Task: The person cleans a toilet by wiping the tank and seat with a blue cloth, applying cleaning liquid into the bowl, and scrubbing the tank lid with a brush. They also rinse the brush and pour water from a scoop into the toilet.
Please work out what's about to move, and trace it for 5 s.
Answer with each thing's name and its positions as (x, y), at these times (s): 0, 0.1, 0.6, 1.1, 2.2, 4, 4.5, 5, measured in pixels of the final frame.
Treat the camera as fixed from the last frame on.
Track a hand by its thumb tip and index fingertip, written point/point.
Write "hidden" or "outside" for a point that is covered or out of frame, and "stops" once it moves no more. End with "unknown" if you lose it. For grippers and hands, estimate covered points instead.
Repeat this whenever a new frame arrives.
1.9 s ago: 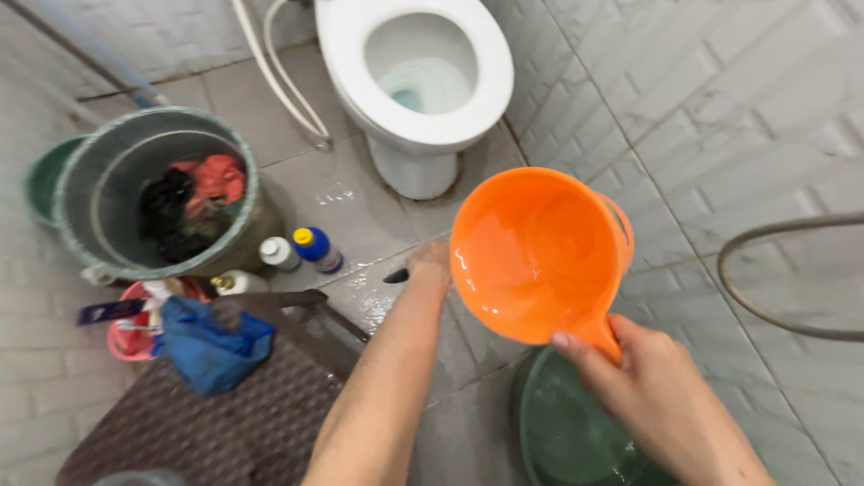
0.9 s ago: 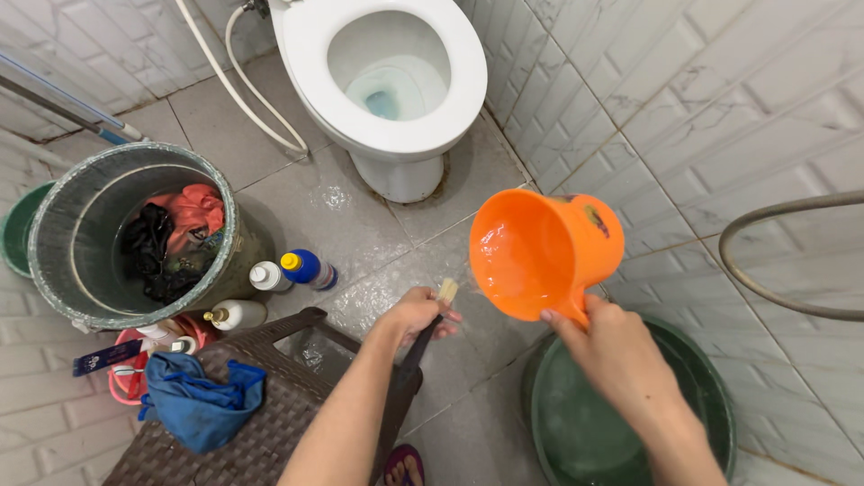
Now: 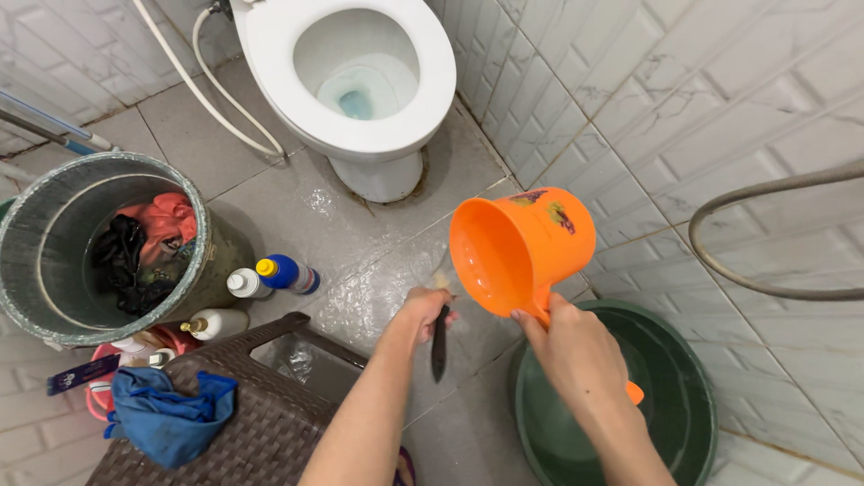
orange plastic water scoop: (524, 251) (529, 250) (529, 244) (590, 243) (582, 354) hidden (561, 253) outside
black-handled paintbrush: (440, 328) (435, 329) (441, 326) (440, 323) (462, 330) (407, 248) (354, 247) (190, 17)
left hand: (450, 295)/(450, 299) (442, 296)/(446, 301) (452, 296)/(450, 306) (458, 309)/(448, 300) (472, 335)/(468, 344) (414, 246)/(421, 250) (373, 250)/(374, 264) (208, 20)/(225, 37)
right hand: (520, 315)/(548, 318) (521, 311)/(550, 315) (519, 319)/(544, 317) (564, 330)/(592, 300) (565, 381)/(570, 388) unknown

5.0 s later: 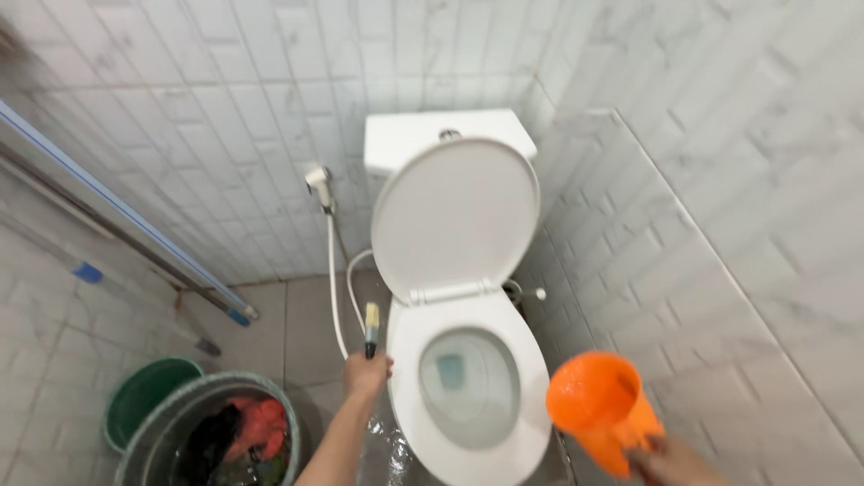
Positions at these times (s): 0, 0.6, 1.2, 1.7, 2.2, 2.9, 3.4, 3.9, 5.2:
orange plastic water scoop: (602, 408) (546, 111) (499, 99) (546, 101) (491, 97) (508, 87) (583, 151) (649, 363) outside
black-handled paintbrush: (370, 344) (371, 167) (413, 163) (408, 164) (399, 174) (400, 166) (457, 147) (591, 289) outside
left hand: (382, 351)/(389, 362) (386, 182)/(383, 169) (442, 169)/(431, 170) (436, 164)/(427, 167) (429, 168)/(411, 181) (425, 164)/(409, 183) (462, 155)/(459, 167) (604, 295)/(604, 299) outside
right hand: (629, 450)/(636, 466) (570, 116)/(587, 126) (532, 100)/(547, 96) (571, 108)/(588, 101) (527, 108)/(538, 94) (548, 134)/(550, 117) (589, 184)/(605, 179) (689, 369)/(713, 360) unknown

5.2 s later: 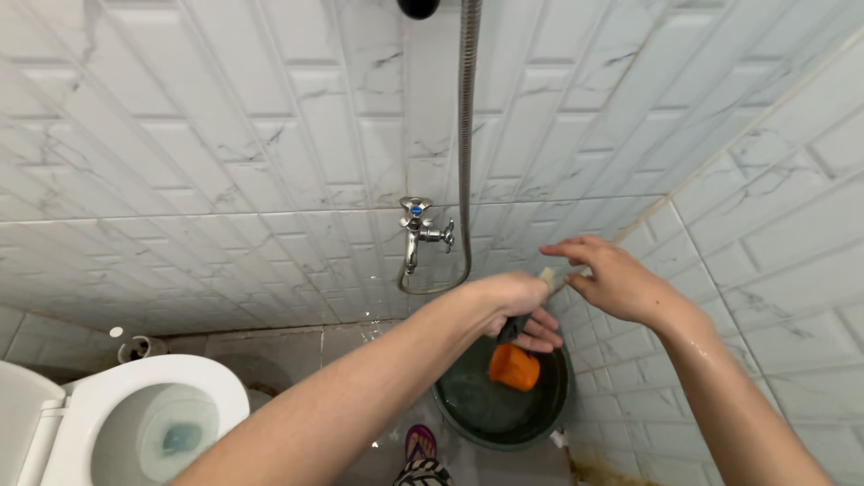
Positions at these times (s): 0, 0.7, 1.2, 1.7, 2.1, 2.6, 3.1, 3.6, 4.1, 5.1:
black-handled paintbrush: (527, 308) (436, 178) (481, 185) (529, 222) (524, 247) (526, 254) (530, 266) (518, 260) (522, 259) (315, 266)
left hand: (544, 282)/(548, 317) (406, 186)/(432, 208) (350, 238)/(359, 245) (374, 296)/(366, 298) (383, 315)/(386, 308) (404, 308)/(392, 300) (416, 290)/(405, 284) (421, 284)/(411, 287) (411, 293)/(408, 283) (264, 275)/(276, 273)
right hand: (575, 281)/(546, 251) (420, 199)/(407, 183) (457, 199)/(447, 187) (509, 227)/(503, 216) (508, 253)/(500, 242) (513, 262)/(501, 255) (517, 277)/(505, 267) (506, 272)/(493, 262) (506, 272)/(493, 264) (303, 277)/(288, 263)

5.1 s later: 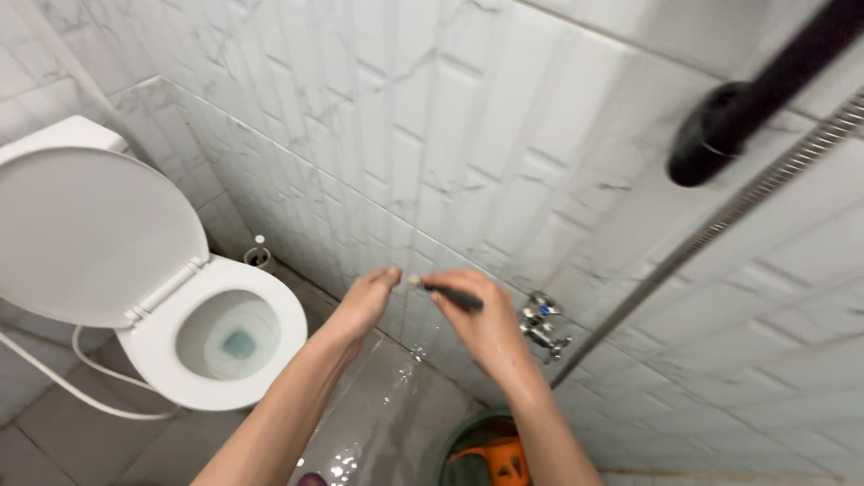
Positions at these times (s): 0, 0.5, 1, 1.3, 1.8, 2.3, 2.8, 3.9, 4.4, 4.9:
black-handled paintbrush: (447, 292) (332, 214) (289, 143) (270, 118) (259, 90) (192, 83) (119, 96) (113, 139) (127, 148) (101, 174)
white toilet lid: (95, 236) (95, 236) (95, 236) (95, 236) (95, 236) (95, 236) (95, 236) (95, 236) (93, 230) (77, 225)
left hand: (394, 275)/(400, 276) (271, 209)/(289, 213) (235, 164)/(255, 170) (222, 122)/(247, 130) (217, 100)/(242, 114) (143, 90)/(178, 107) (30, 104)/(73, 116) outside (28, 248)/(44, 248) (52, 236)/(61, 241)
right hand: (433, 296)/(427, 279) (319, 217)/(313, 203) (274, 150)/(269, 138) (255, 127)/(250, 116) (240, 96)/(238, 87) (174, 83)/(179, 75) (95, 92)/(111, 102) (93, 140)/(100, 143) (108, 152)/(113, 142) (85, 181)/(72, 169)

